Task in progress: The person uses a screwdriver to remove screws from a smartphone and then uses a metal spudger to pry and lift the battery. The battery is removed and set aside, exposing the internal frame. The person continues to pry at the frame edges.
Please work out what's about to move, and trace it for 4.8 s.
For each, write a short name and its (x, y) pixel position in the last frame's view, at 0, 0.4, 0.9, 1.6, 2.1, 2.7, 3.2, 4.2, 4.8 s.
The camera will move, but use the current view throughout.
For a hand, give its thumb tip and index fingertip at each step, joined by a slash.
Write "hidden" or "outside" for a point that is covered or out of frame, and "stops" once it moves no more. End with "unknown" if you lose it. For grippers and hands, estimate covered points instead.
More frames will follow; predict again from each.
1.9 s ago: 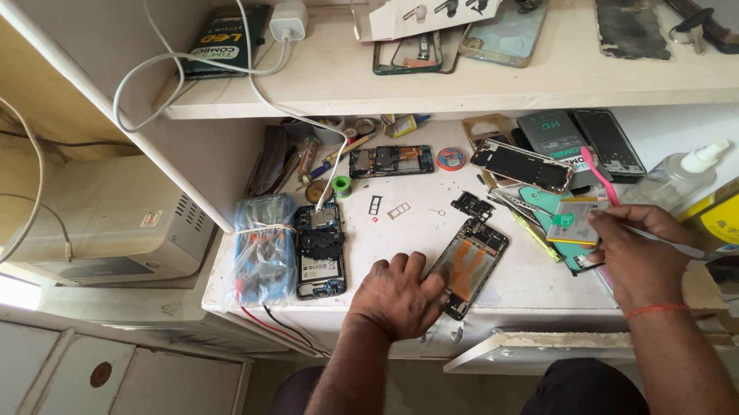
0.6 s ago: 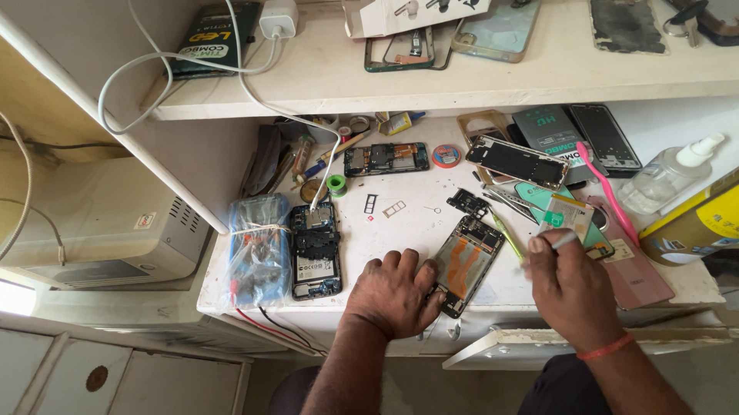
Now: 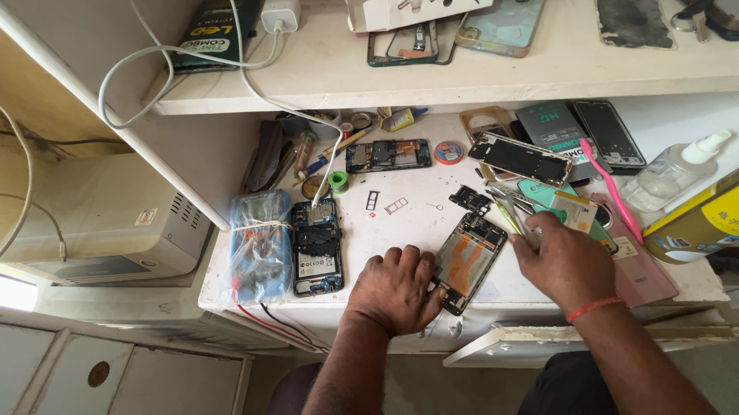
green precision screwdriver: (508, 216) (508, 216) (508, 216) (508, 216) (508, 216) (508, 216) (508, 216) (514, 212) (529, 195)
left hand: (440, 292)/(423, 263) (433, 292)/(419, 264) (430, 293)/(418, 265) (431, 293)/(416, 268) (430, 294)/(416, 274) (422, 299)/(411, 275) (428, 297)/(417, 274) (427, 294)/(416, 272) (452, 324)/(420, 271)
right hand: (513, 239)/(533, 230) (520, 237)/(531, 228) (510, 254)/(508, 242) (514, 259)/(499, 240) (514, 260)/(493, 240) (510, 284)/(499, 269) (473, 325)/(474, 303) (535, 227)/(534, 224) (541, 210)/(551, 209)

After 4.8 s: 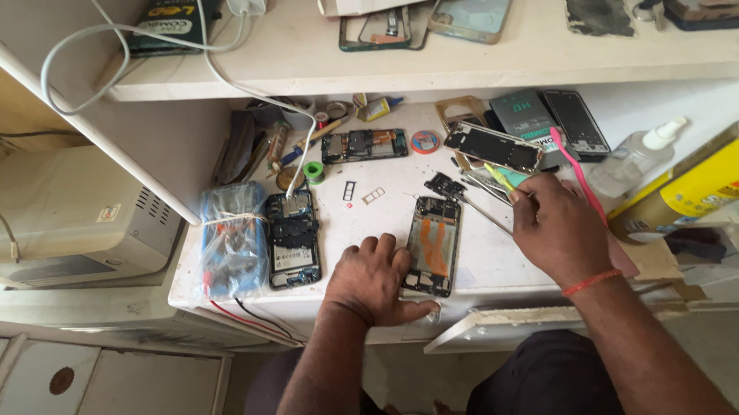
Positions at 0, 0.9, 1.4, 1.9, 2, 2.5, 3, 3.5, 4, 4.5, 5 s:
green precision screwdriver: (502, 181) (510, 227) (484, 246) stops
left hand: (431, 312)/(399, 261) (396, 271)/(375, 264) (400, 270)/(377, 265) (402, 268)/(377, 267) stops
right hand: (515, 198)/(524, 196) (491, 238)/(532, 187) (468, 263)/(501, 204) (464, 267)/(493, 210) stops

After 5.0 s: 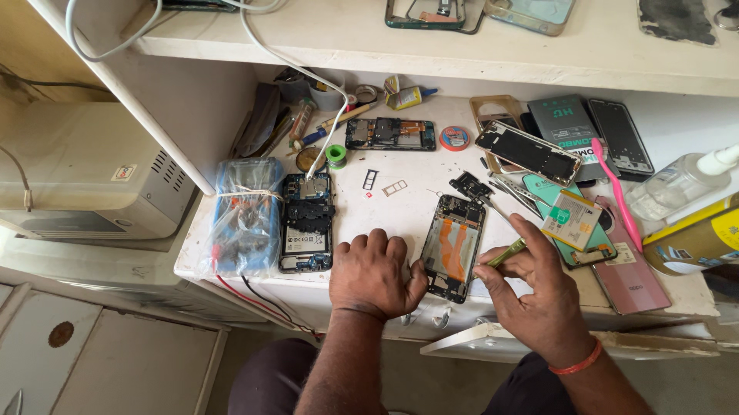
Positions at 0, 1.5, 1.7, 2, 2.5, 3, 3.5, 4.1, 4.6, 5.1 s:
green precision screwdriver: (503, 256) (491, 264) (489, 263) (493, 260) (493, 264) (496, 264) (486, 254) stops
left hand: (417, 264)/(392, 259) (419, 264)/(394, 259) (417, 265)/(393, 259) (418, 266)/(393, 259) (416, 265)/(392, 260) (447, 318)/(401, 253) (426, 286)/(395, 256) (411, 278)/(396, 258) stops
right hand: (480, 274)/(515, 217) (475, 277)/(486, 240) (488, 280)/(492, 234) (486, 271)/(494, 227) (492, 276)/(502, 230) (490, 270)/(502, 225) (478, 261)/(491, 218) (476, 259)/(491, 211) (488, 255)/(500, 206) (476, 261)/(492, 213)

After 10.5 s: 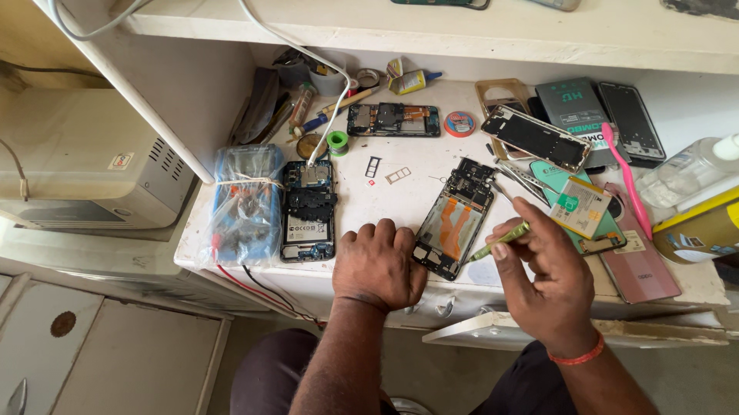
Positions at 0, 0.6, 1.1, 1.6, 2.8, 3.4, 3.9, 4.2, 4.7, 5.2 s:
green precision screwdriver: (497, 243) (488, 252) (470, 262) (476, 253) (476, 249) (478, 249) (476, 247) (479, 248) stops
right hand: (499, 248)/(519, 201) (488, 258)/(505, 211) (466, 274)/(477, 229) (475, 266)/(479, 213) (469, 258)/(477, 209) (474, 254)/(480, 208) (476, 260)/(484, 207) (479, 258)/(490, 206) (472, 256)/(481, 206) (475, 257)/(490, 218)

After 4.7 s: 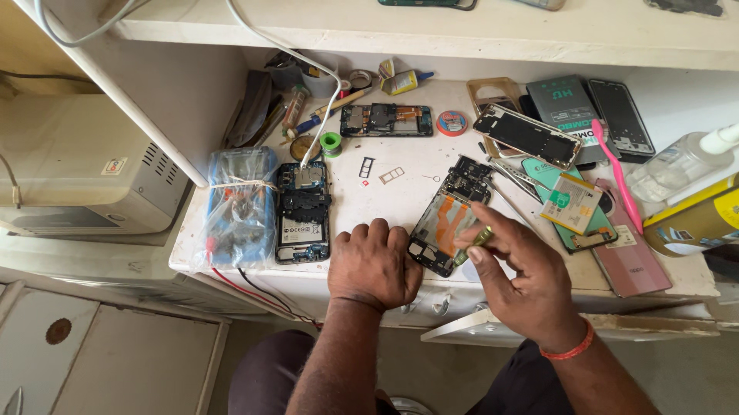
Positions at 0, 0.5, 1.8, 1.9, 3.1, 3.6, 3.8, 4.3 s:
green precision screwdriver: (472, 246) (477, 247) (455, 234) (460, 230) (450, 222) stops
right hand: (467, 254)/(474, 204) (470, 255)/(484, 216) (449, 247)/(458, 198) (455, 240)/(463, 193) (439, 236)/(445, 190) (439, 236)/(444, 191) (446, 230)/(445, 185) (437, 234)/(441, 188)

